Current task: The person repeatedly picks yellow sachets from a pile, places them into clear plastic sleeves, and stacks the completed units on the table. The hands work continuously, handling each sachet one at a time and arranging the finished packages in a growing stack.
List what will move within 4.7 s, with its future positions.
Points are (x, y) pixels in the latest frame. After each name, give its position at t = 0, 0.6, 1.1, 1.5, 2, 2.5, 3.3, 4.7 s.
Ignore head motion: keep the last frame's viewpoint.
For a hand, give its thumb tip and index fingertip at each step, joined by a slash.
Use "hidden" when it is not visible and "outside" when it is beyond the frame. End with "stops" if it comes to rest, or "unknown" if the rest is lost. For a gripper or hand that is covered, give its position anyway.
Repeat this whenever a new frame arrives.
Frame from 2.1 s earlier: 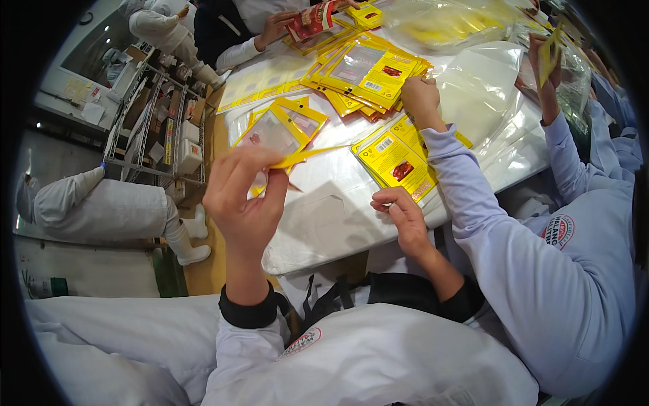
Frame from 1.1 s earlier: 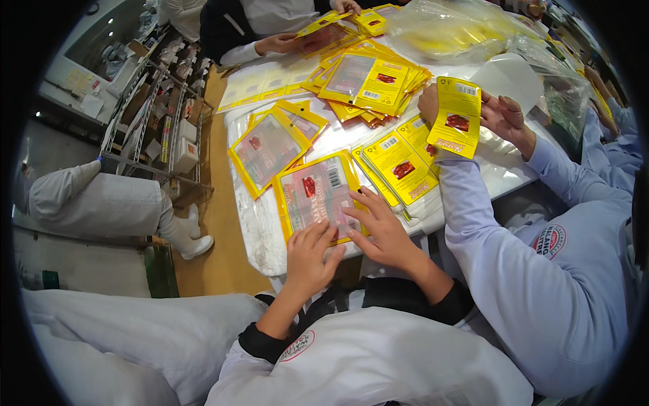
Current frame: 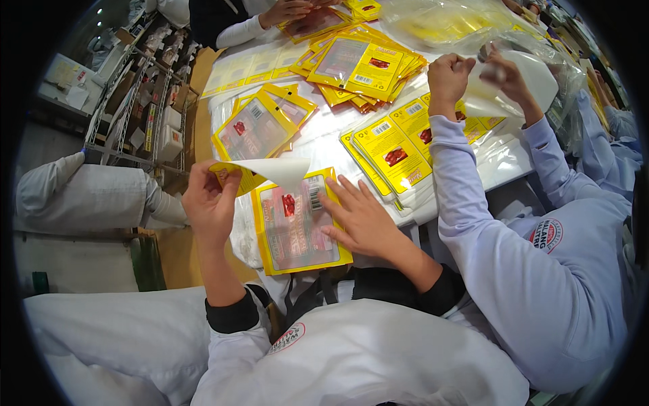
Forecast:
yellow-edged clear pouch: (301, 223) (295, 229) (298, 227) (300, 228) (296, 228) (301, 220) (343, 25) (359, 54)
yellow-edged clear pouch: (255, 131) (255, 131) (255, 131) (255, 131) (255, 131) (255, 131) (255, 131) (301, 199)
yellow product label: (262, 173) (279, 195) (287, 203) (292, 205) (292, 205) (318, 193) hidden (379, 56)
left hand: (234, 177)/(221, 162) (260, 201)/(260, 186) (268, 206)/(265, 195) (280, 213)/(263, 192) (287, 213)/(259, 192) (270, 167)/(268, 153) (318, 49)/(325, 28) (366, 163)/(371, 143)
right hand: (324, 232)/(322, 195) (329, 237)/(334, 191) (329, 236)/(335, 188) (329, 237)/(336, 187) (331, 234)/(336, 190) (376, 193)/(361, 186) (374, 195)/(359, 186) (329, 231)/(329, 204)

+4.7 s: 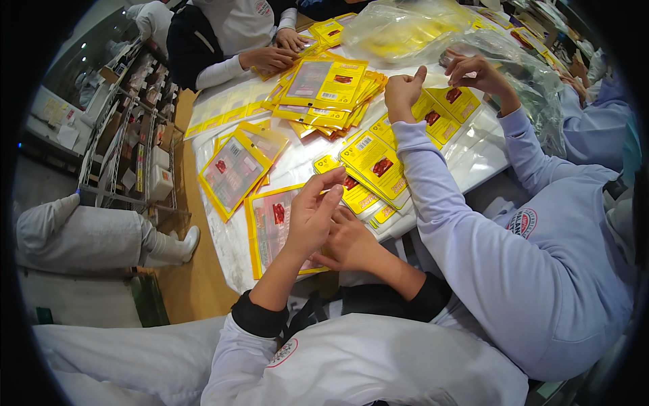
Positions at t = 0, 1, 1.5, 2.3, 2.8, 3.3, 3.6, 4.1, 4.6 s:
yellow-edged clear pouch: (284, 229) (285, 224) (287, 241) (292, 248) (289, 249) (280, 253) (276, 254) (267, 101) (325, 88)
yellow product label: hidden (402, 107) (248, 190) (281, 226) (282, 227) (282, 228) (279, 234) (274, 98) (343, 92)
left hand: (337, 190)/(340, 170) (446, 143)/(417, 122) (239, 212)/(241, 191) (274, 229)/(266, 227) (277, 237)/(267, 220) (297, 242)/(278, 212) (280, 244)/(253, 221) (241, 123)/(242, 120) (254, 167)/(243, 147)
right hand: (314, 257)/(312, 231) (315, 260)/(300, 234) (314, 265)/(306, 241) (312, 253)/(318, 210) (304, 263)/(294, 223) (300, 274)/(288, 234) (316, 280)/(294, 243) (314, 256)/(311, 227) (312, 256)/(307, 232)

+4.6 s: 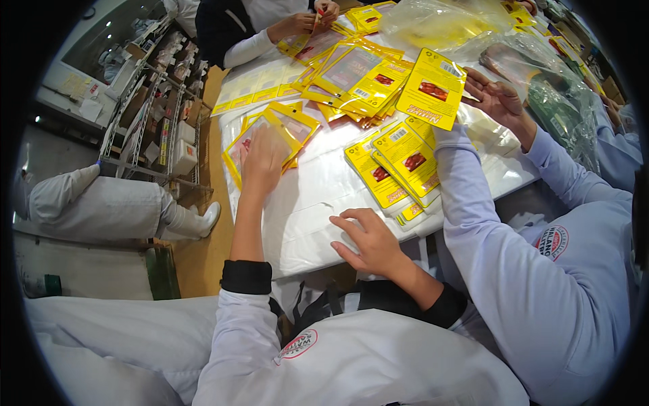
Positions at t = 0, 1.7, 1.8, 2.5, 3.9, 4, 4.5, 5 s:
yellow-edged clear pouch: (363, 75) (367, 83) (361, 85) (344, 224) (347, 230) (349, 219) (360, 80) (352, 80)
yellow-edged clear pouch: (260, 148) (292, 209) (292, 209) (292, 209) (292, 209) (292, 209) (292, 209) (306, 195)
yellow product label: (381, 81) hidden hidden (360, 229) (371, 229) (376, 222) (374, 146) (369, 83)
yellow product label: (432, 88) (432, 88) (432, 88) (432, 88) (432, 88) (432, 88) (432, 88) (483, 81)
left hand: (284, 149)/(273, 128) (365, 103)/(362, 101) (355, 110)/(354, 108) (345, 202)/(338, 183) (370, 232)/(356, 195) (377, 270)/(366, 225) (365, 98)/(366, 80) (464, 94)/(455, 84)
right hand: (336, 245)/(334, 221) (340, 230)/(341, 197) (365, 202)/(366, 173) (370, 203)/(361, 173) (377, 200)/(383, 170) (379, 193)/(390, 168) (394, 152)/(415, 125) (360, 212)/(359, 192)

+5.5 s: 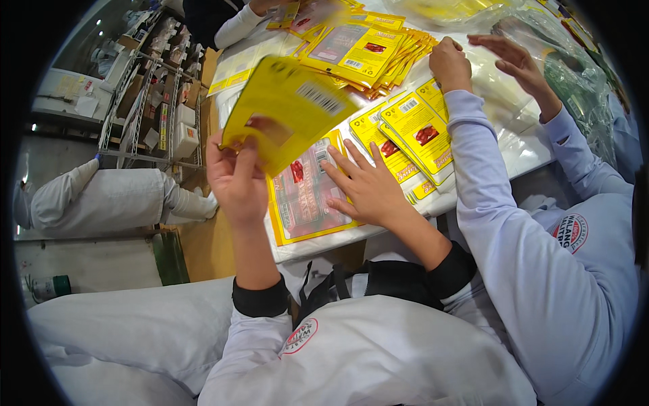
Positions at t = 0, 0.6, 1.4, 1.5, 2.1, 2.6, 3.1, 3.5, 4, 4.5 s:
yellow-edged clear pouch: (309, 191) (310, 216) (310, 215) (311, 214) (297, 214) (318, 219) (351, 7) (378, 56) stops
yellow-edged clear pouch: (255, 133) (255, 133) (255, 133) (255, 133) (255, 133) (255, 133) (255, 133) (250, 132) (314, 185) (310, 190)
yellow product label: (284, 114) (295, 194) (303, 191) (304, 191) (290, 190) (325, 201) (376, 10) (394, 63) stops
yellow product label: hidden hidden hidden hidden hidden hidden (470, 50) (470, 50) (470, 50) (426, 112)
left hand: (247, 144)/(236, 129) (285, 188)/(278, 187) (296, 186)/(285, 184) (299, 188)/(279, 179) (311, 199)/(281, 175) (344, 236)/(347, 214) (326, 50)/(329, 49) (274, 134)/(265, 119) (327, 161)/(324, 142) (390, 130)/(388, 108)
right hand: (331, 198)/(326, 164) (339, 223)/(352, 172) (338, 224)/(351, 172) (338, 225)/(351, 173) (336, 230)/(343, 176) (399, 184)/(369, 161) (399, 187)/(367, 167) (391, 189)/(366, 171) (344, 211)/(334, 192) (333, 207)/(328, 178)

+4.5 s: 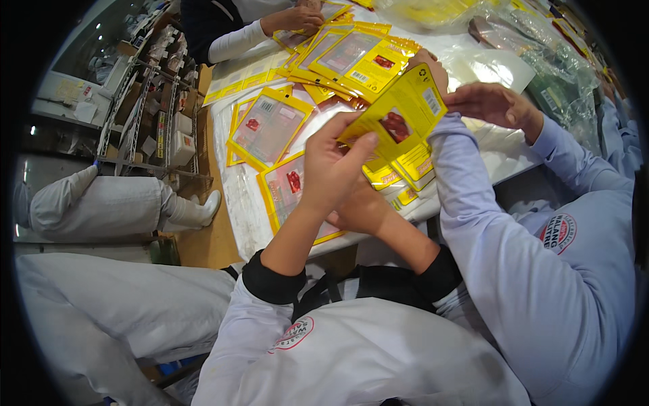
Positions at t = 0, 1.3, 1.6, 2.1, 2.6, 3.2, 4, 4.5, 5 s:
yellow-edged clear pouch: (299, 198) (309, 225) (303, 229) (297, 227) (271, 81) (297, 104) (290, 119) (338, 69) (363, 62)
yellow-edged clear pouch: (269, 128) (269, 128) (269, 128) (269, 128) (269, 128) (250, 140) (302, 209) stops
yellow product label: (396, 120) (300, 201) (298, 205) (298, 203) (301, 145) (306, 86) (291, 103) (338, 83) (382, 68)
left hand: (372, 139)/(370, 118) (295, 202)/(287, 194) (302, 211)/(282, 187) (290, 203)/(261, 184) (250, 134)/(248, 127) (289, 158)/(276, 144) (321, 139)/(308, 137) (314, 78)/(317, 67) (319, 86)/(330, 71)
right hand: (322, 214)/(318, 186) (332, 232)/(345, 183) (329, 242)/(324, 202) (326, 235)/(324, 203) (385, 194)/(366, 175) (374, 194)/(358, 178) (330, 223)/(322, 202) (325, 227)/(316, 207) (325, 227)/(315, 205)

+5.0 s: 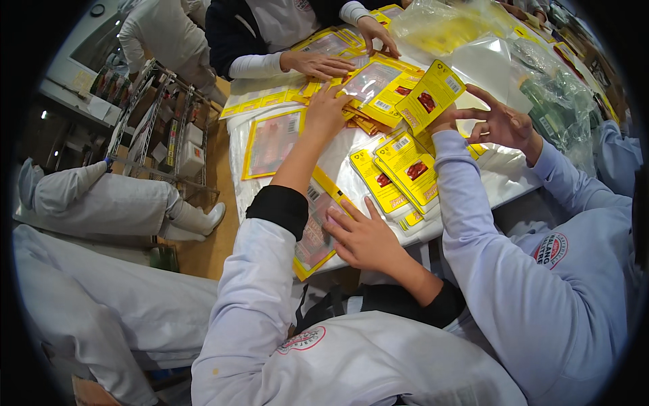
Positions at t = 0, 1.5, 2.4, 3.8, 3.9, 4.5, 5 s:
yellow-edged clear pouch: (319, 223) (316, 230) (316, 237) (375, 84) (379, 88) (396, 109) (396, 109)
yellow-edged clear pouch: (274, 143) (274, 143) (274, 143) (274, 143) (274, 143) (320, 228) (319, 229)
yellow product label: (430, 97) (287, 196) (309, 216) (393, 89) (396, 92) (413, 111) (413, 111)
left hand: (339, 109)/(350, 96) (274, 203)/(263, 184) (294, 217)/(283, 205) (358, 104)/(367, 95) (348, 109)/(358, 97) (325, 244)/(325, 234) outside
right hand: (337, 244)/(329, 222) (335, 233)/(337, 199) (336, 252)/(352, 199) (367, 233)/(360, 219) (369, 233)/(361, 219) (338, 242)/(335, 217) (332, 246)/(328, 221)

